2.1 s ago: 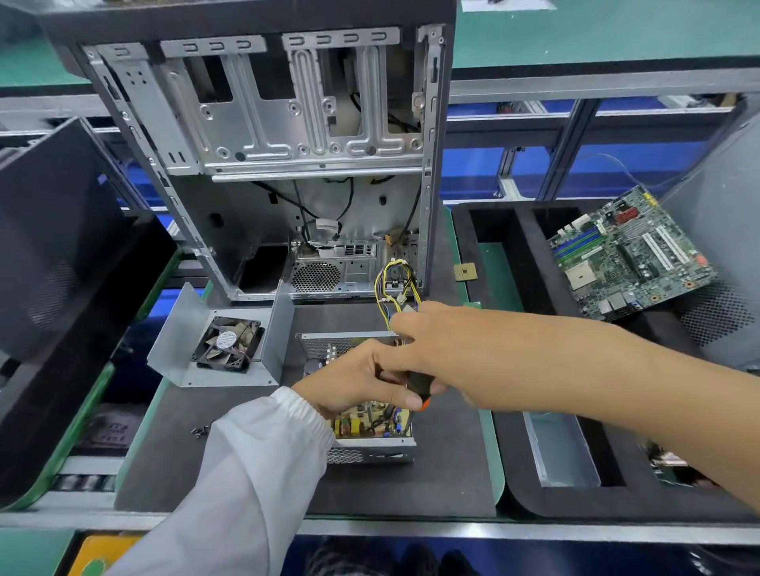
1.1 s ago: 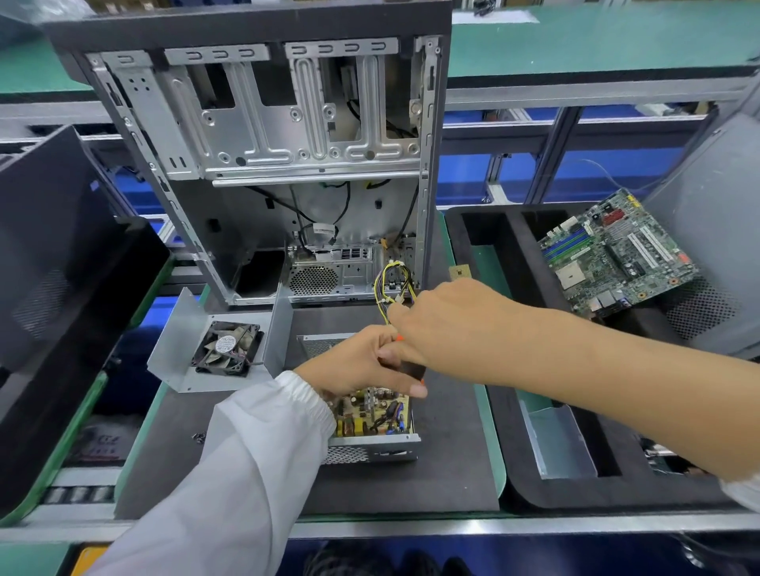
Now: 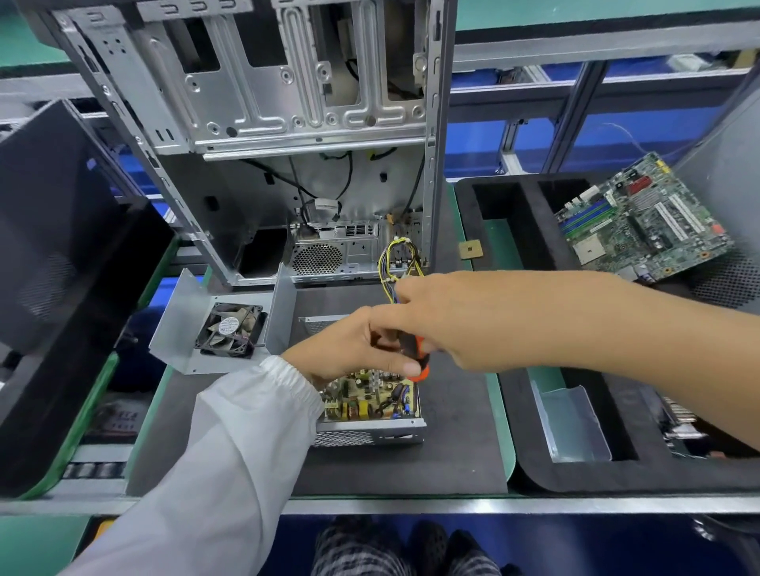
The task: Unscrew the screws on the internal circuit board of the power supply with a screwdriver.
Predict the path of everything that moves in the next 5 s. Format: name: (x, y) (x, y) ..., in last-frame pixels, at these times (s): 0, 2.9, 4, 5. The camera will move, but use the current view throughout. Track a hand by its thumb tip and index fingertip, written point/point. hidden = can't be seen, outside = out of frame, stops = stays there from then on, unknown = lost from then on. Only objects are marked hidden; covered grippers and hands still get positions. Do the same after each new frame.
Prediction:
orange and black screwdriver: (414, 356) (425, 356) (427, 266) (467, 290)
left hand: (419, 374)/(431, 354) (426, 377)/(407, 363) (400, 351)/(392, 369) (427, 327)/(389, 319)
right hand: (418, 339)/(387, 323) (416, 334)/(404, 332) (449, 244)/(414, 255) (450, 277)/(450, 277)

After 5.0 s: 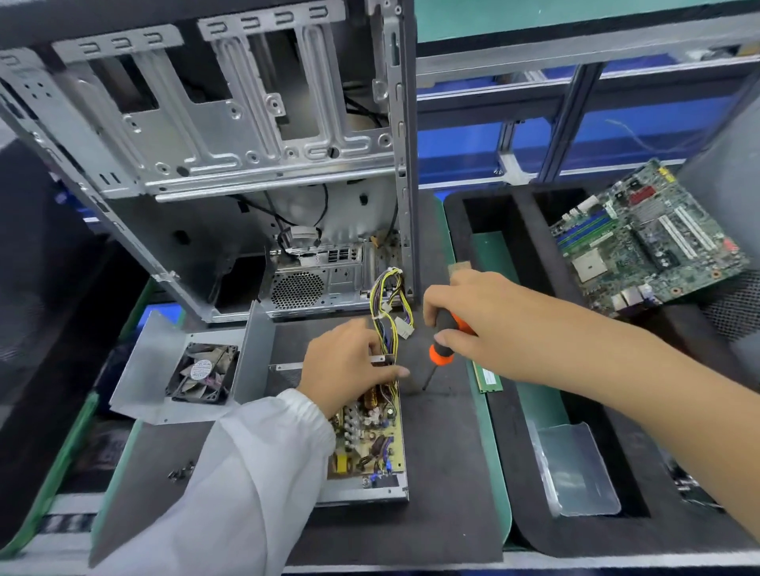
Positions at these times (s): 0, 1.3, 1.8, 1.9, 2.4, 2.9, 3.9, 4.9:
orange and black screwdriver: (444, 342) (435, 337) (425, 338) (414, 333) (400, 321) (374, 337) (415, 296) (404, 322)
open power supply with circuit board and wires: (350, 433) (341, 437) (341, 435) (343, 428) (346, 415) (336, 416) stops
left hand: (411, 368)/(369, 361) (418, 388)/(392, 378) (405, 379)/(396, 365) (403, 367)/(401, 363) (382, 347)/(391, 328) (367, 362)/(373, 336) (349, 342)/(369, 345) (347, 349)/(362, 346)
right hand: (425, 328)/(426, 326) (421, 323)/(418, 321) (403, 329)/(397, 301) (389, 330)/(402, 302) (362, 305)/(396, 311) (342, 344)/(350, 344) (392, 270)/(432, 299) (379, 312)/(418, 325)

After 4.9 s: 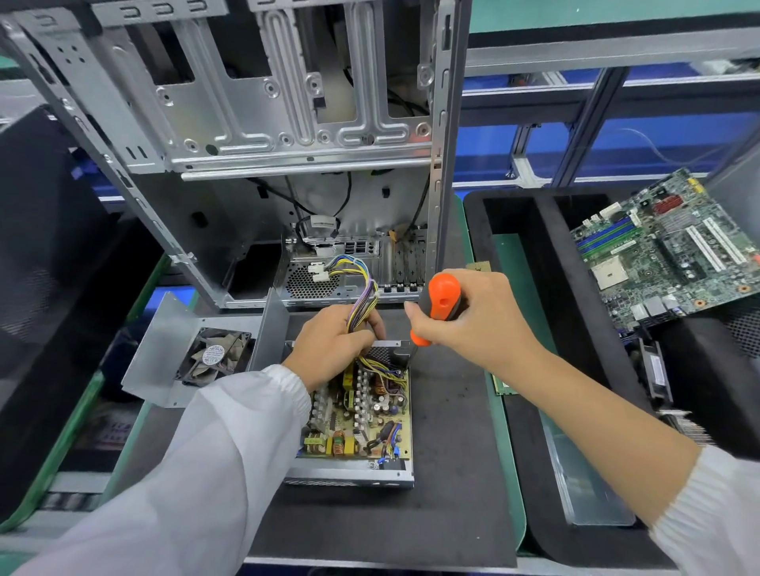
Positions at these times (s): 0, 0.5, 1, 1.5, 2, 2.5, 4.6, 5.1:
orange and black screwdriver: (432, 317) (427, 316) (425, 314) (404, 307) (399, 323) (397, 324) hidden hidden
left hand: (367, 343)/(382, 340) (367, 341)/(382, 340) (367, 341)/(382, 341) (393, 346)/(402, 335) (402, 345)/(404, 332) (405, 344)/(414, 327) unknown
right hand: (406, 306)/(447, 322) (400, 304)/(438, 320) (401, 300)/(434, 318) (374, 317)/(404, 296) (355, 285)/(408, 274) (404, 314)/(375, 318) unknown

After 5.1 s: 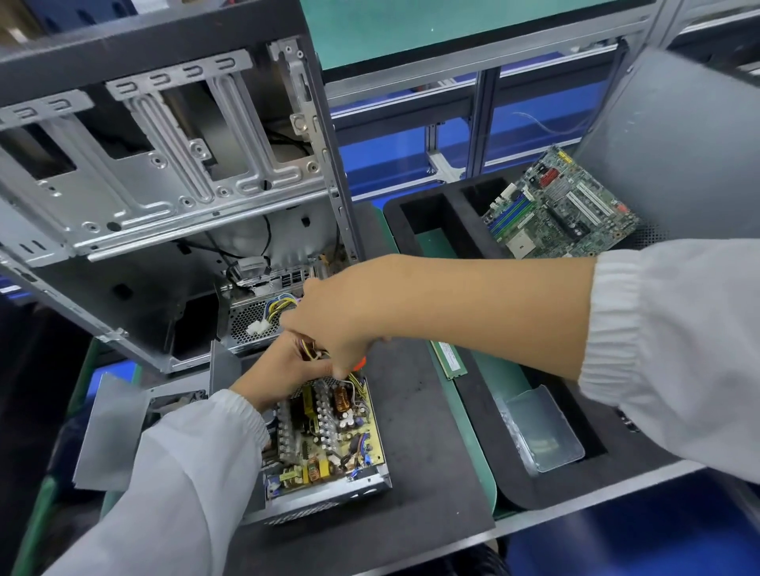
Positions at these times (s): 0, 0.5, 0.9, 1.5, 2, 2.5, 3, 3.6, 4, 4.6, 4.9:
orange and black screwdriver: hidden (388, 352) (374, 344) (376, 331) (377, 281) (321, 323) (334, 379) (333, 418) (329, 429) (329, 432) (323, 435)
left hand: (343, 369)/(352, 356) (346, 364)/(348, 358) (325, 340)/(327, 376) (324, 342)/(327, 378) (257, 324)/(273, 385) (256, 376)/(244, 417) (262, 429)/(275, 444) (269, 387)/(291, 390) stops

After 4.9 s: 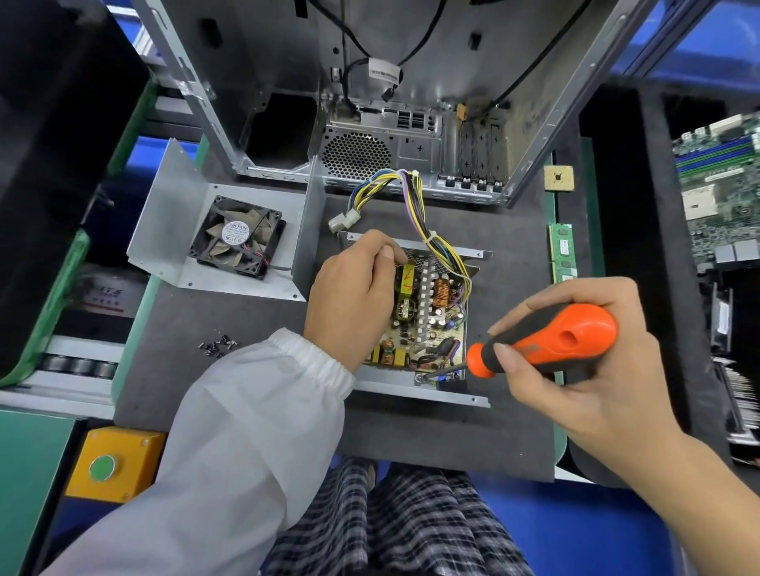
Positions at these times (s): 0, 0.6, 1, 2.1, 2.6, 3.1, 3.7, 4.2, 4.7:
orange and black screwdriver: (511, 350) (482, 339) (480, 352) (474, 331) (489, 341) (502, 349) (463, 352) (455, 354) (455, 356)
left hand: (380, 245)/(401, 259) (417, 262)/(431, 263) (440, 348)/(447, 369) (448, 380)/(440, 358) unknown
right hand: (492, 355)/(537, 289) (460, 366)/(445, 279) (469, 378)/(451, 330) (446, 389)/(473, 295) unknown

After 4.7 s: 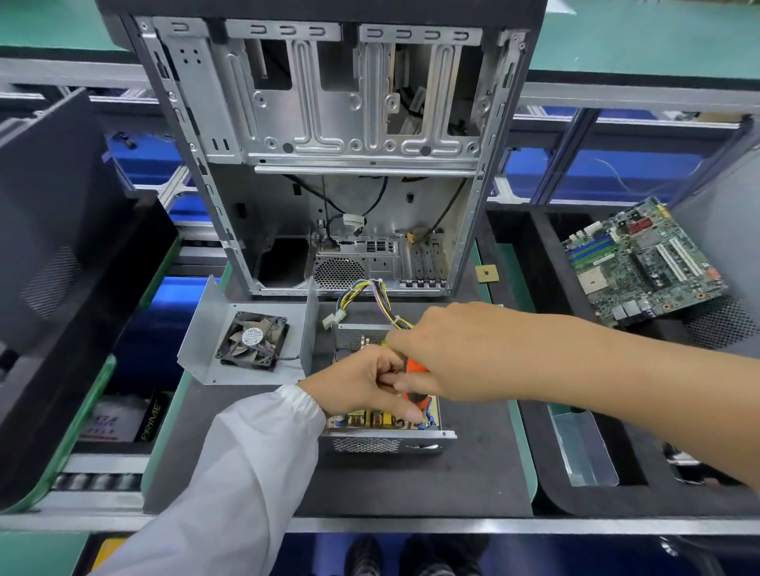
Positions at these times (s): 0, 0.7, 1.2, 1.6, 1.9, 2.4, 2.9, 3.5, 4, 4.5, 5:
orange and black screwdriver: (416, 386) (419, 375) (428, 349) (420, 300) (420, 296) (432, 298) (471, 339) (455, 373) (471, 381) (400, 356) (401, 354)
left hand: (421, 416)/(405, 396) (412, 408)/(393, 392) (366, 337)/(378, 361) (348, 337)/(359, 384) (347, 345)/(344, 378) (320, 335)/(338, 339) (225, 399)/(247, 392) (219, 389)/(268, 389) (267, 391)/(283, 384) (371, 369)/(351, 378) (370, 366)/(347, 386)
right hand: (391, 376)/(403, 354) (389, 406)/(402, 361) (411, 338)/(415, 336) (422, 268)/(425, 275) (427, 265)/(431, 275) (449, 297)/(435, 309) (461, 351)/(457, 352) (451, 388)/(458, 374) (462, 393)/(477, 384) (378, 358)/(409, 372) (390, 362)/(414, 371)

